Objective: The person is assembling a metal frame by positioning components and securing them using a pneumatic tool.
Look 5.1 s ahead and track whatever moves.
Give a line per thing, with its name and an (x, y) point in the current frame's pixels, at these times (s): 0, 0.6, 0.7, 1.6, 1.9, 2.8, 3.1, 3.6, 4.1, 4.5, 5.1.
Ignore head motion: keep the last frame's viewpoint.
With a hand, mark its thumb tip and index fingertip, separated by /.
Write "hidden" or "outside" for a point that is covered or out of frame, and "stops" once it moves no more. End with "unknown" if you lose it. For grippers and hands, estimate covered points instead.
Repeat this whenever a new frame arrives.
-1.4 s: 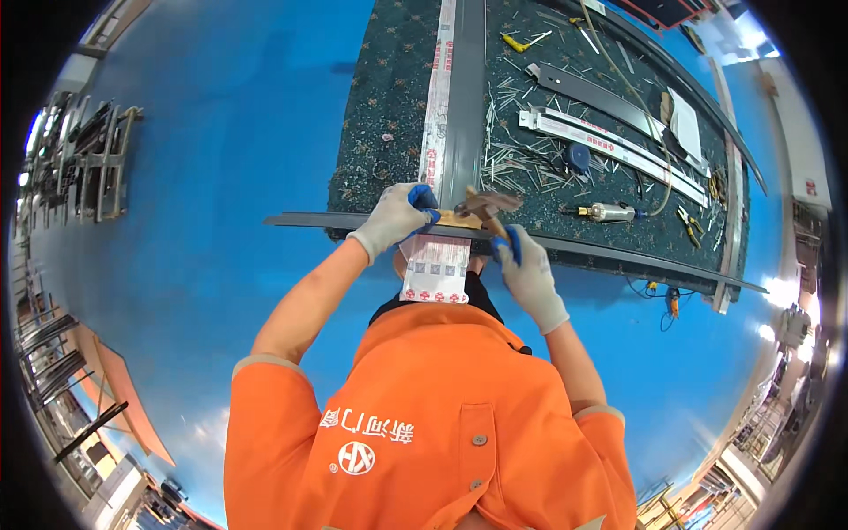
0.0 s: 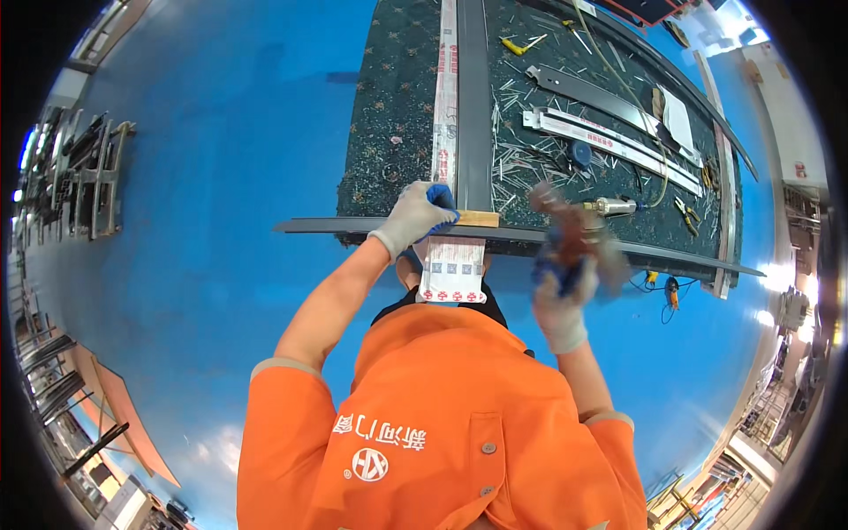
claw hammer with wooden handle: (570, 241) (494, 228) (495, 226) (567, 179) stops
small wooden block: (474, 219) (461, 215) (464, 220) (515, 133) (502, 134) stops
T-shaped dark gray metal frame: (474, 232) (474, 232) (474, 232) (474, 232) (464, 233) (487, 206) (482, 207) (508, 215) (503, 225) (481, 258) (465, 243)
left hand: (448, 217)/(447, 213) (445, 217)/(446, 214) (445, 215)/(447, 212) (497, 116)/(473, 86) (463, 98)/(425, 88) (488, 279)/(432, 238) (489, 297)/(436, 258) (392, 206)/(345, 176) (442, 156)/(416, 131) (453, 133)/(431, 130) (452, 137)/(418, 108)
right hand: (530, 262)/(545, 232) (504, 261)/(508, 230) (505, 260)/(509, 229) (554, 223)/(557, 198) (558, 260)/(549, 235) (549, 245)/(550, 208) (549, 241)/(552, 204) (551, 225)/(552, 204) (595, 257)/(603, 226) (595, 270)/(593, 243) (599, 220)/(599, 195)

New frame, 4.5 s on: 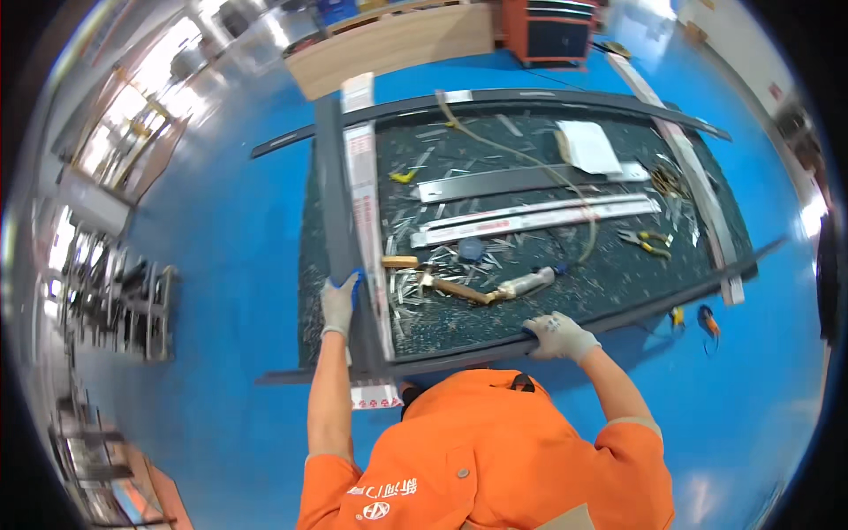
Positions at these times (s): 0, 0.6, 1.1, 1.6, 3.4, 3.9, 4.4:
T-shaped dark gray metal frame: (370, 372) (364, 363) (363, 346) stops
silver pneumatic tool with hose: (526, 284) (510, 284) (514, 285) (444, 163) stops
left hand: (350, 279)/(340, 280) (360, 279)/(330, 265) (368, 278)/(337, 260) (371, 278)/(340, 259) unknown
right hand: (531, 351)/(525, 325) (522, 300)/(514, 275) (530, 282)/(519, 269) (467, 167)/(458, 153) (451, 300)/(478, 234) (408, 510)/(432, 515) (188, 281)/(182, 270)

